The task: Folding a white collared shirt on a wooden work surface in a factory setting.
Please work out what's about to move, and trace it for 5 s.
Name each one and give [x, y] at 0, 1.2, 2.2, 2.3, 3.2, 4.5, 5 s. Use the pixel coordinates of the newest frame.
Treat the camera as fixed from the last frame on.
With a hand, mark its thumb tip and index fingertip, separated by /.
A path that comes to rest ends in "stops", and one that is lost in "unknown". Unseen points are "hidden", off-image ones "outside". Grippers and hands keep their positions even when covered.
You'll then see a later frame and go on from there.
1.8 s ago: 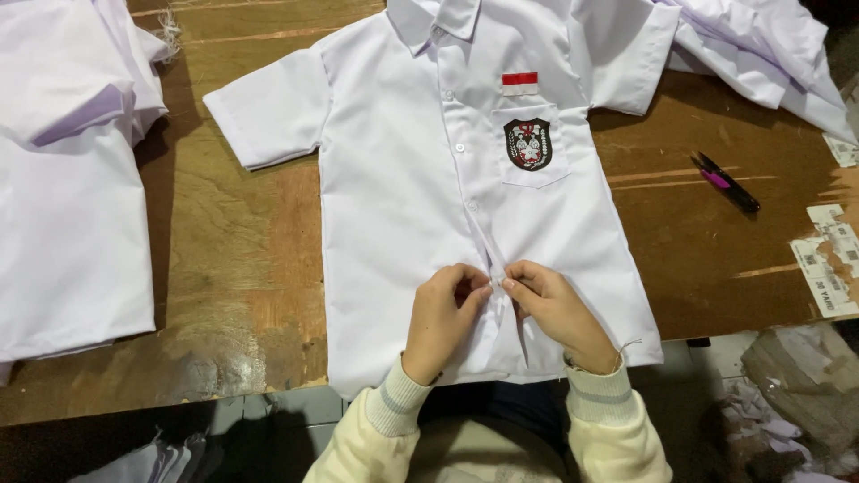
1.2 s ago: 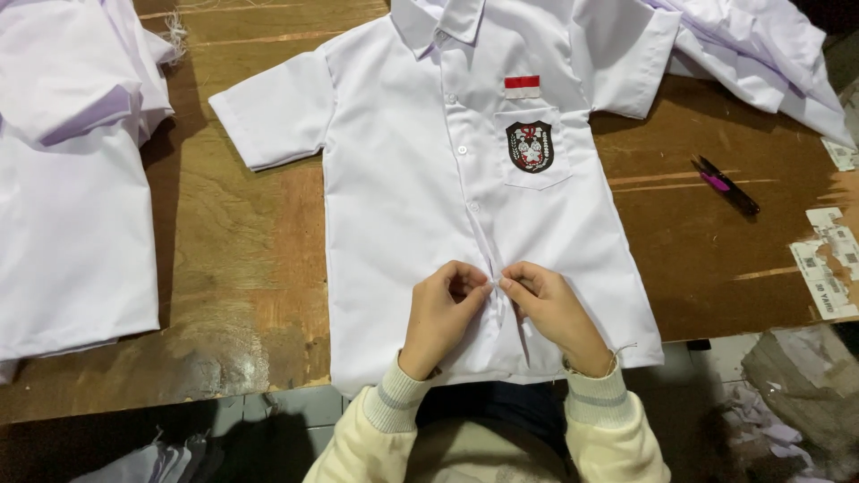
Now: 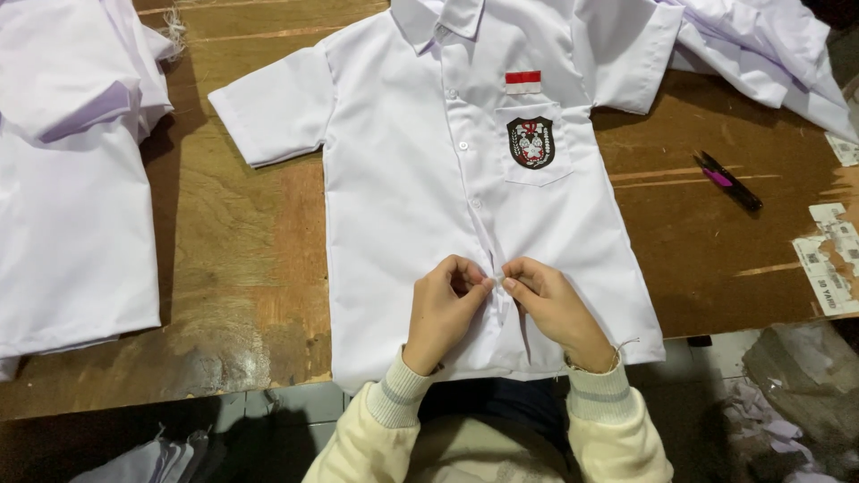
left hand: [490, 282]/[480, 282] [480, 283]/[462, 278] [478, 284]/[454, 278] [477, 284]/[455, 280] [480, 282]/[464, 280] stops
right hand: [504, 278]/[497, 279] [492, 285]/[491, 281] [489, 286]/[490, 280] [489, 288]/[491, 282] [491, 275]/[491, 275] stops

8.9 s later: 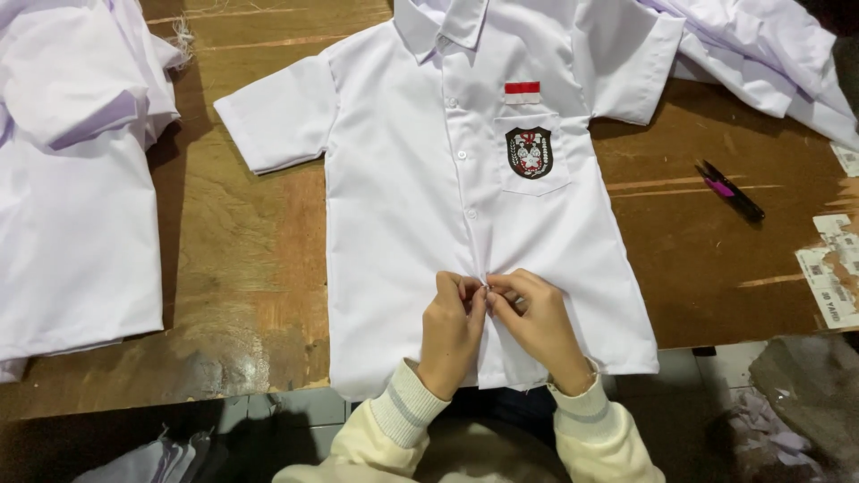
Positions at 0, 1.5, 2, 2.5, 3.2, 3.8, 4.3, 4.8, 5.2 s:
left hand: [482, 290]/[467, 296] [486, 296]/[453, 282] [487, 295]/[454, 283] [477, 287]/[455, 281] [481, 292]/[462, 277] [470, 316]/[458, 288] [413, 418]/[411, 390] [412, 390]/[434, 362] [423, 401]/[436, 374]
right hand: [491, 293]/[483, 279] [492, 280]/[490, 283] [494, 277]/[491, 281] [492, 290]/[487, 281] [495, 291]/[496, 278] [495, 300]/[490, 289] [514, 380]/[491, 330] [533, 355]/[488, 341] [518, 386]/[492, 373]

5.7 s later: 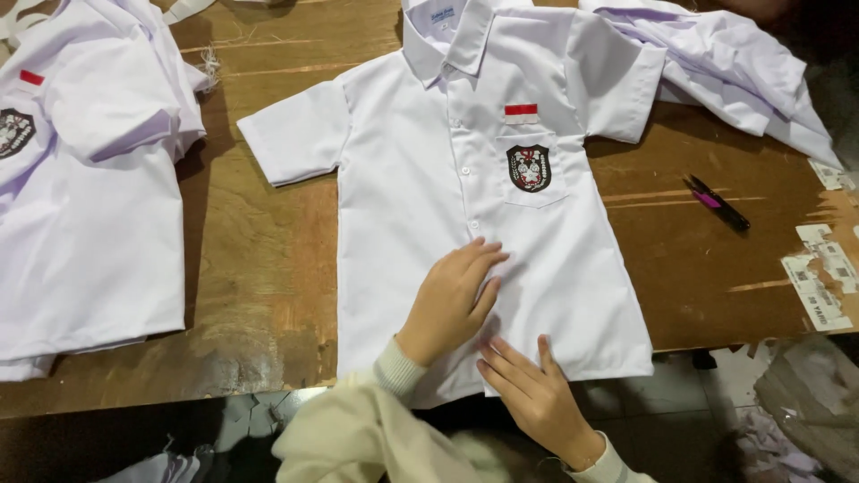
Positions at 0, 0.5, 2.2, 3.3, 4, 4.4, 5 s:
left hand: [497, 278]/[506, 256] [486, 252]/[485, 214] unknown
right hand: [499, 378]/[481, 365] [512, 380]/[482, 369] [506, 249]/[485, 222] [445, 199]/[432, 166] [449, 187]/[441, 149] [504, 315]/[494, 261] [656, 375]/[647, 347]

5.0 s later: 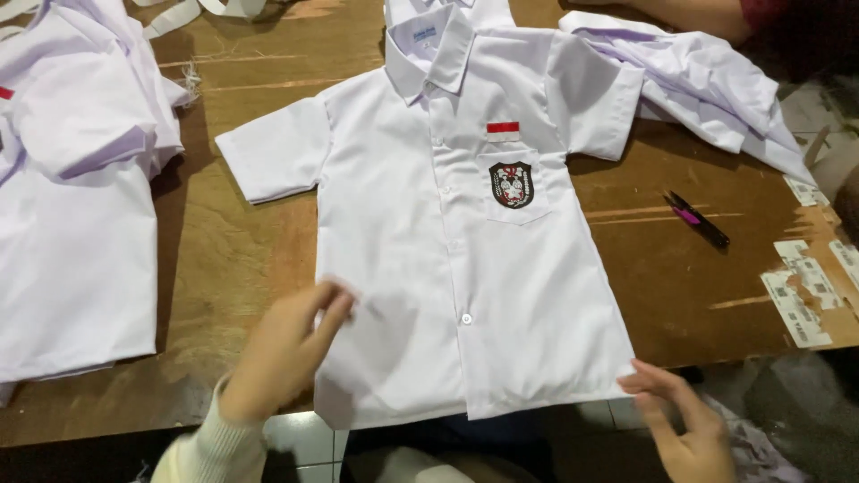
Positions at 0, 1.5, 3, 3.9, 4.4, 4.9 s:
left hand: [354, 300]/[354, 308] [277, 261]/[284, 292] [312, 183]/[314, 171] [316, 213]/[283, 186] [333, 270]/[292, 237] [327, 324]/[286, 287]
right hand: [640, 400]/[631, 370] [650, 255]/[642, 254] [571, 154]/[580, 162] [566, 197]/[579, 207] [575, 237]/[592, 250] [593, 289]/[603, 295]

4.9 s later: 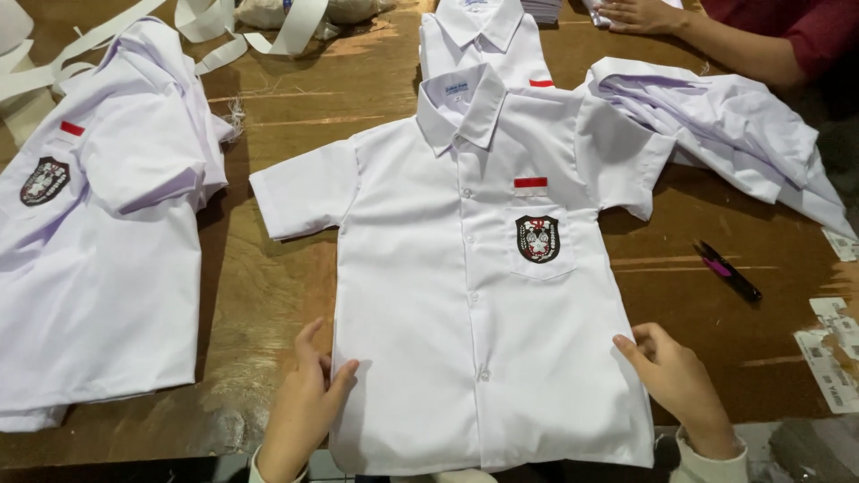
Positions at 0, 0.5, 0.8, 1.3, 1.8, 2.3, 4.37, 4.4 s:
white short-sleeved collared shirt with badge: [474, 284] [472, 287] [472, 287] [472, 287] [472, 287] [472, 287] outside [821, 151]
left hand: [354, 362]/[316, 322] [352, 375]/[335, 345] [429, 355]/[413, 305] [435, 370]/[416, 312] [428, 231]/[421, 196] [406, 165]/[401, 143] unknown
right hand: [617, 339]/[627, 344] [618, 354]/[641, 346] [535, 361]/[548, 306] [530, 373]/[541, 320] [553, 369]/[571, 318] [570, 290]/[575, 238] [742, 355]/[769, 337] [697, 362]/[721, 345]

